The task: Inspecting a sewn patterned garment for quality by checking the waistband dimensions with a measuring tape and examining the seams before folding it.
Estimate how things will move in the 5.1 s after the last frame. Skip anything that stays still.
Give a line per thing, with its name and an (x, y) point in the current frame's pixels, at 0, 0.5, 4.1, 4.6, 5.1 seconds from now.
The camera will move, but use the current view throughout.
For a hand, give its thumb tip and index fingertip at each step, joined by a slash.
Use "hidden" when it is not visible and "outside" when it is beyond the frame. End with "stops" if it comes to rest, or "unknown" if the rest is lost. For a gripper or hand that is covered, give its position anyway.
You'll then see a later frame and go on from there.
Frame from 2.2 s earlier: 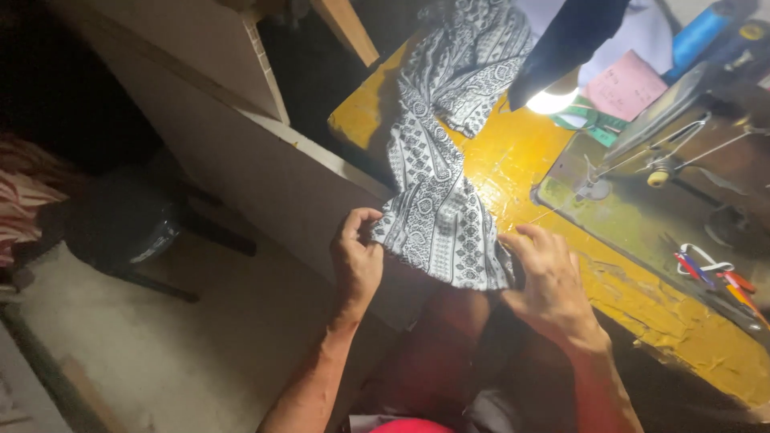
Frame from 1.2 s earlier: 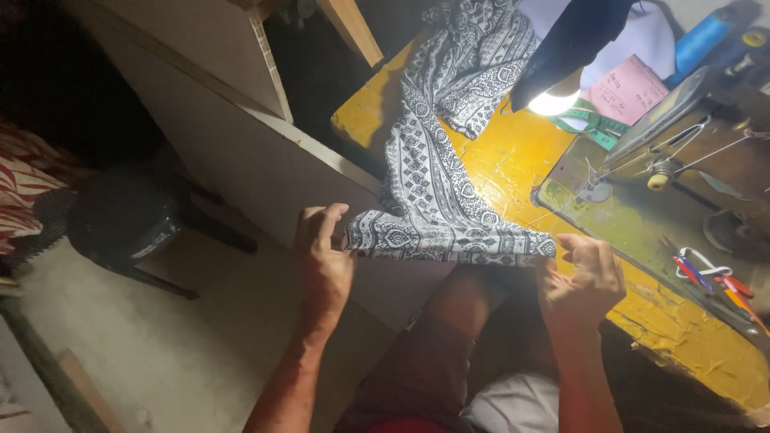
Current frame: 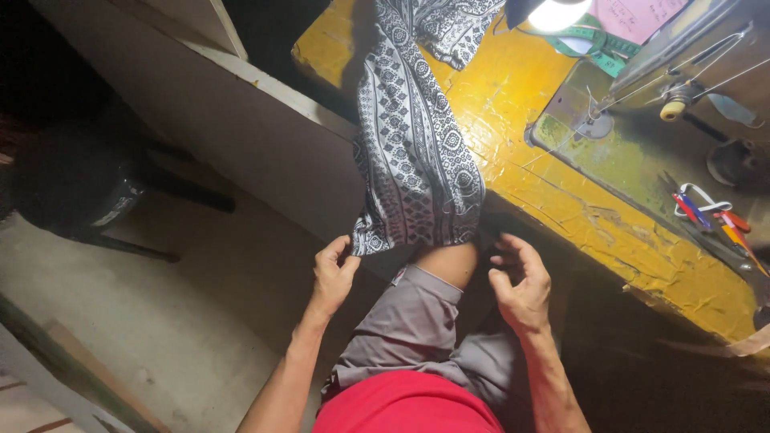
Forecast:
black-and-white patterned pants: (407, 96) (406, 97) hidden (437, 135) (420, 185)
left hand: (356, 254)/(360, 242) (352, 242)/(355, 242) (328, 165)/(368, 171) outside outside
right hand: (493, 267)/(500, 236) (459, 225)/(473, 220) unknown

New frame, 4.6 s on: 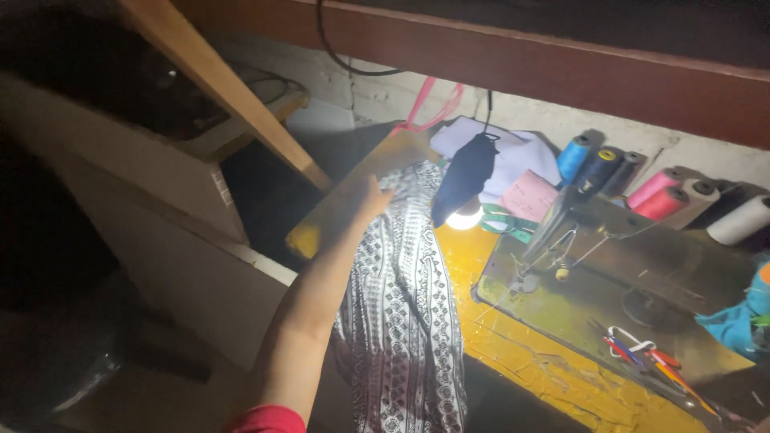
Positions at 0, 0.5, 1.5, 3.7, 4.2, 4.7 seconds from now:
black-and-white patterned pants: (401, 301) (375, 353) outside outside outside outside
left hand: (390, 182)/(369, 175) (271, 214)/(272, 190) outside unknown

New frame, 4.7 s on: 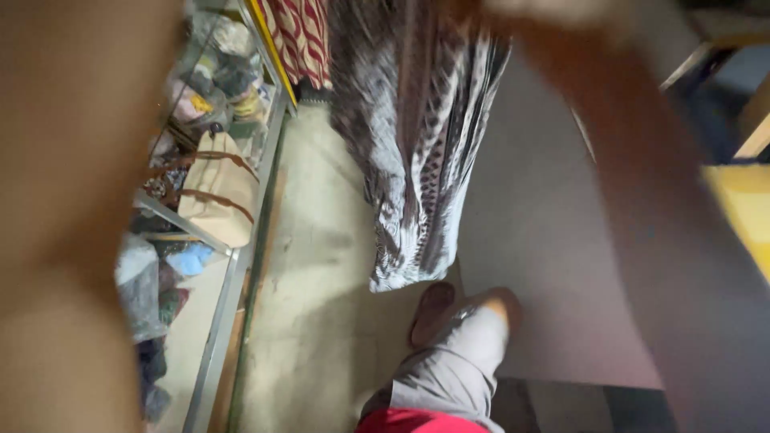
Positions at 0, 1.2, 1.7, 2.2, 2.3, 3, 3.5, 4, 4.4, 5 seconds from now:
black-and-white patterned pants: (419, 126) (423, 108) (267, 141) (375, 146) (415, 153) (587, 372) (572, 373) (548, 362) (548, 356) (541, 344)
left hand: (90, 198)/(115, 193) (72, 262)/(112, 261) unknown

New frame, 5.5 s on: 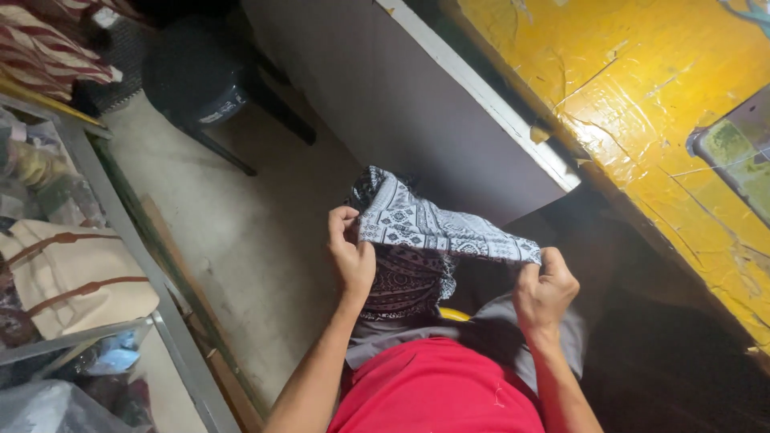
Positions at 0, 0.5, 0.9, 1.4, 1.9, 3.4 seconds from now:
black-and-white patterned pants: (409, 247) (404, 249) (398, 243) (410, 245) (382, 242) (175, 209)
left hand: (358, 241)/(354, 214) (395, 235)/(390, 217) (352, 247)/(352, 219) (402, 249)/(387, 193) (446, 272)/(442, 260) outside
right hand: (540, 263)/(532, 264) (492, 272)/(493, 273) (524, 263)/(514, 261) (533, 249)/(529, 234) (523, 249)/(526, 248) (225, 163)/(238, 145)

